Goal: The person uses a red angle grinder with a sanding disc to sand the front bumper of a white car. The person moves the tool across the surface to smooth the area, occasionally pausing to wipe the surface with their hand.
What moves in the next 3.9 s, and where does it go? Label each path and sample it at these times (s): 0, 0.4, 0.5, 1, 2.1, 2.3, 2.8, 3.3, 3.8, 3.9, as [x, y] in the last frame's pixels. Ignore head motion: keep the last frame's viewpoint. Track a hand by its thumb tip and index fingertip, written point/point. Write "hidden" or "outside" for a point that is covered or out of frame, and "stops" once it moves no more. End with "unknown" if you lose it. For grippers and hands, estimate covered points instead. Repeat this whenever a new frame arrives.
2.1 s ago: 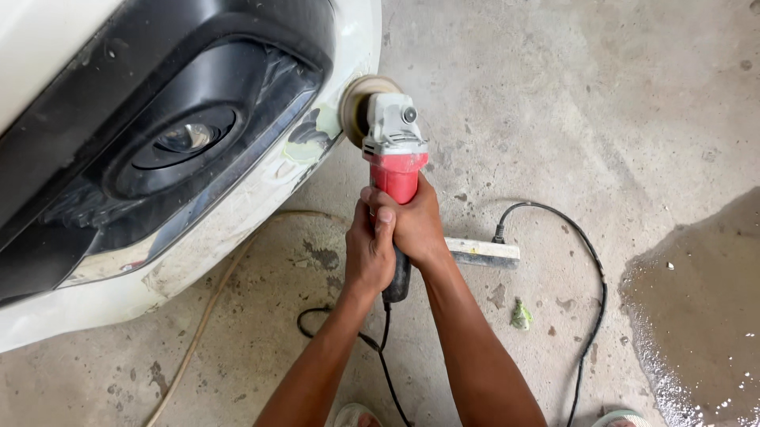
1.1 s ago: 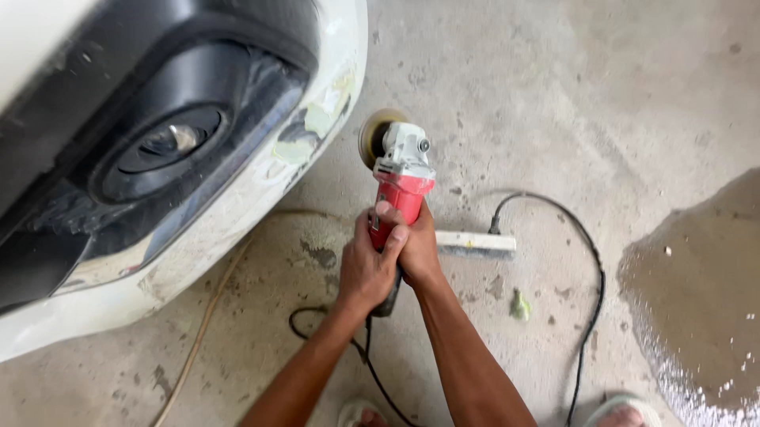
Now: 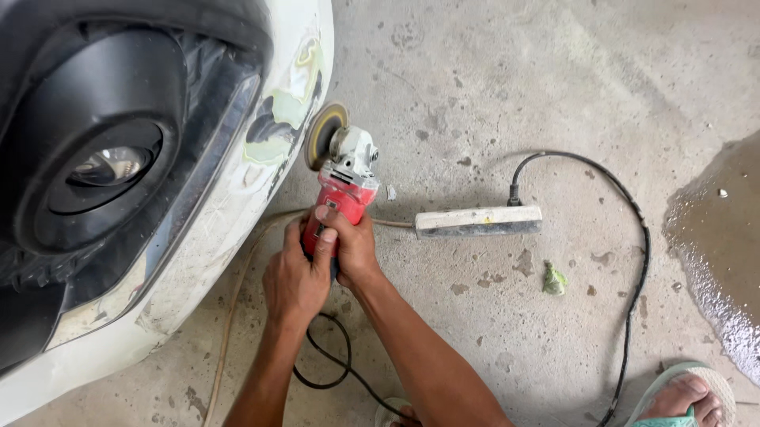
red angle grinder with sanding disc: [343, 196] [347, 191] [347, 195] [329, 212] [323, 240] [334, 221] [354, 205] [348, 186] [372, 191] [389, 185]
left hand: [331, 225]/[309, 219] [338, 225]/[308, 218] [338, 229]/[307, 222] [324, 251]/[289, 240] [310, 285]/[290, 262] [320, 266]/[297, 245] [343, 241]/[319, 232] [340, 225]/[317, 218] [345, 240]/[327, 238] [358, 251]/[346, 239]
right hand: [316, 208]/[325, 210] [317, 202]/[323, 199] [318, 206]/[324, 201] [300, 227]/[305, 221] [296, 265]/[300, 263] [307, 246]/[311, 245] [326, 221]/[333, 221] [319, 197]/[329, 195] [368, 190]/[362, 190] [390, 192]/[383, 187]

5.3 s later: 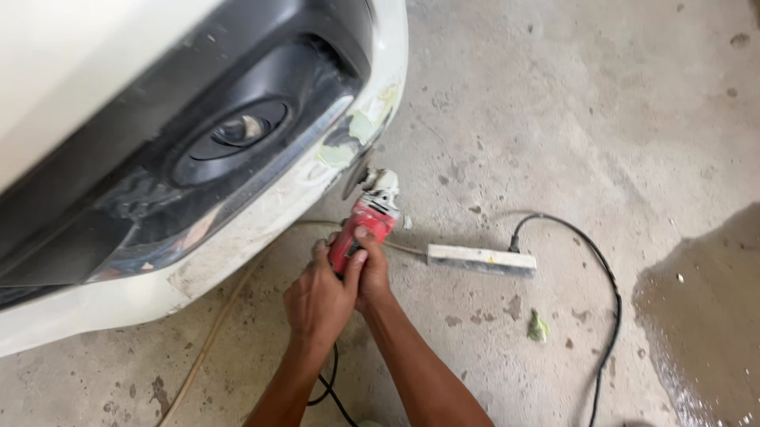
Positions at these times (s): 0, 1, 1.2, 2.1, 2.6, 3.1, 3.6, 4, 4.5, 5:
red angle grinder with sanding disc: [369, 222] [370, 235] [345, 260] [338, 273] [335, 272] [356, 258] [337, 278] [335, 278] [343, 267] [356, 255]
left hand: [363, 256]/[325, 248] [359, 267]/[333, 260] [333, 295]/[315, 285] [312, 310]/[314, 289] [308, 312]/[335, 286] [331, 290]/[345, 270] [324, 312]/[317, 294] [326, 309]/[305, 291] [334, 300]/[306, 284] [347, 287]/[316, 275]
right hand: [357, 227]/[339, 227] [348, 244]/[347, 243] [326, 273]/[327, 276] [311, 289]/[321, 298] [301, 298]/[326, 279] [329, 274]/[343, 276] [318, 294]/[330, 301] [317, 291]/[320, 290] [329, 278]/[328, 282] [342, 264]/[342, 268]

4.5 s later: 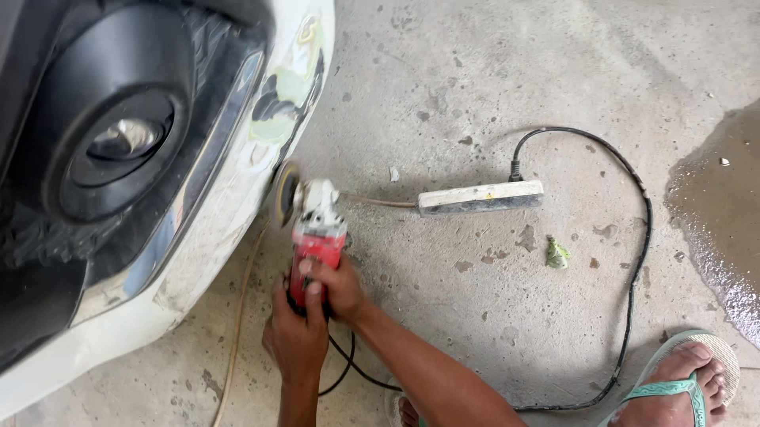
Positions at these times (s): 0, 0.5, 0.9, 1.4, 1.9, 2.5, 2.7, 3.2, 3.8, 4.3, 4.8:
red angle grinder with sanding disc: [317, 247] [327, 231] [344, 194] [364, 158] [357, 183] [339, 214] [339, 211] [327, 254] [331, 252] [302, 260] [333, 202]
left hand: [315, 284]/[287, 271] [324, 268]/[293, 260] [340, 234]/[304, 230] [364, 193]/[320, 194] [364, 219]/[322, 230] [343, 250]/[297, 251] [342, 249]/[297, 254] [332, 292]/[305, 298] [344, 280]/[313, 291] [319, 298]/[279, 307] [358, 239]/[309, 246]
right hand: [301, 264]/[302, 268] [311, 246]/[312, 251] [318, 206]/[321, 210] [346, 163]/[335, 169] [345, 195]/[328, 207] [326, 229]/[305, 241] [326, 225]/[305, 240] [316, 271]/[309, 281] [315, 271]/[314, 269] [301, 266]/[280, 267] [335, 206]/[312, 211]

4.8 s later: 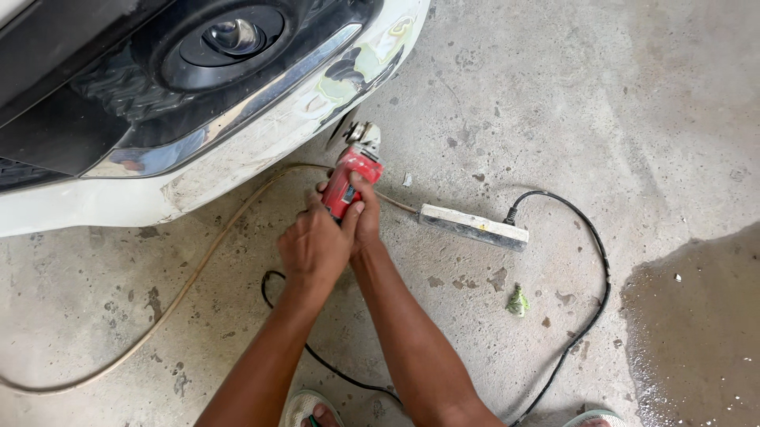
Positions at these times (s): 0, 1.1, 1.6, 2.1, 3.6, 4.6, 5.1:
red angle grinder with sanding disc: [353, 171] [296, 230] [355, 174] [297, 264] [330, 211] [318, 229] [325, 225]
left hand: [362, 207]/[316, 199] [300, 262]/[263, 269] [350, 215]/[315, 209] [259, 296]/[282, 269] [298, 243]/[327, 233] [286, 256]/[313, 245] [283, 251]/[304, 246]
right hand: [352, 175]/[329, 172] [289, 232]/[277, 237] [350, 178]/[334, 177] [279, 283]/[297, 264] [319, 242]/[324, 220] [310, 254]/[312, 235] [327, 249]/[330, 232]

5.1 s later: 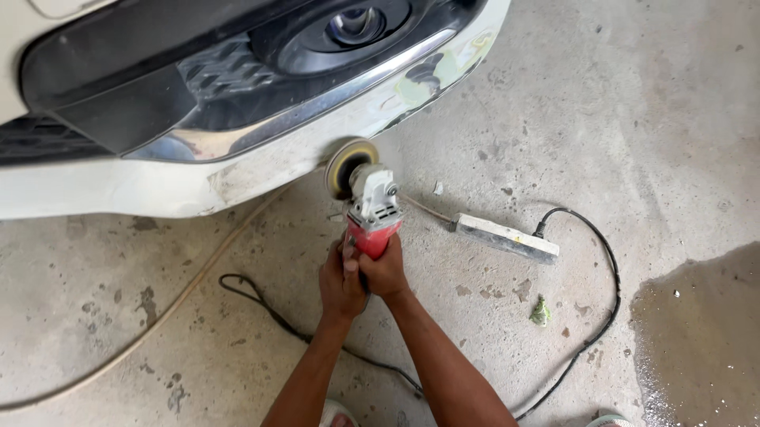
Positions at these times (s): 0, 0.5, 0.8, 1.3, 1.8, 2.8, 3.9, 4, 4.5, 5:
red angle grinder with sanding disc: [372, 229] [373, 223] [345, 247] [402, 207] [417, 191] [338, 224] [345, 241] [325, 254] [350, 246] [279, 288]
left hand: [349, 254]/[356, 250] [347, 254]/[352, 246] [314, 272]/[338, 266] [369, 232]/[388, 218] [383, 220]/[407, 204] [295, 257]/[337, 234] [307, 272]/[340, 252] [290, 289]/[324, 264] [311, 276]/[342, 258] [253, 327]/[291, 313]
right hand: [362, 255]/[365, 237] [360, 255]/[364, 240] [332, 272]/[337, 252] [384, 234]/[392, 218] [397, 218]/[406, 203] [340, 245]/[355, 225] [331, 270]/[339, 249] [305, 284]/[317, 259] [339, 273]/[343, 252] [270, 317]/[272, 294]

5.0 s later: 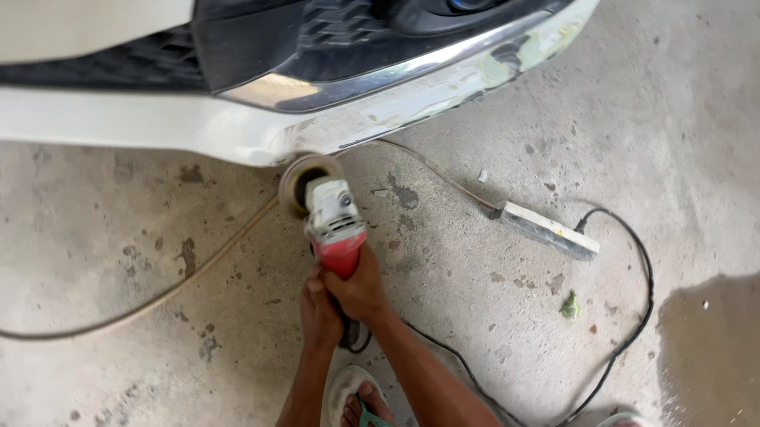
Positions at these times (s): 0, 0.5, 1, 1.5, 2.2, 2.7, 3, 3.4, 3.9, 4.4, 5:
red angle grinder with sanding disc: [338, 247] [415, 217] [400, 187] [397, 186] [403, 182] [426, 173] [436, 172] [453, 163] [475, 152] [490, 140] [491, 146]
left hand: [313, 280]/[342, 275] [405, 241]/[374, 234] [388, 205]/[347, 195] [386, 200]/[344, 192] [394, 198]/[353, 189] [417, 187]/[376, 181] [426, 186]/[384, 182] [444, 177]/[400, 173] [470, 166]/[425, 163] [484, 157]/[438, 159] [488, 158]/[443, 160]
right hand: [331, 272]/[333, 252] [388, 212]/[394, 212] [385, 181]/[376, 182] [378, 181]/[368, 182] [385, 177]/[378, 178] [410, 169]/[398, 170] [419, 166]/[408, 168] [437, 157]/[422, 159] [454, 145]/[438, 148] [469, 137]/[452, 140] [475, 138]/[457, 141]

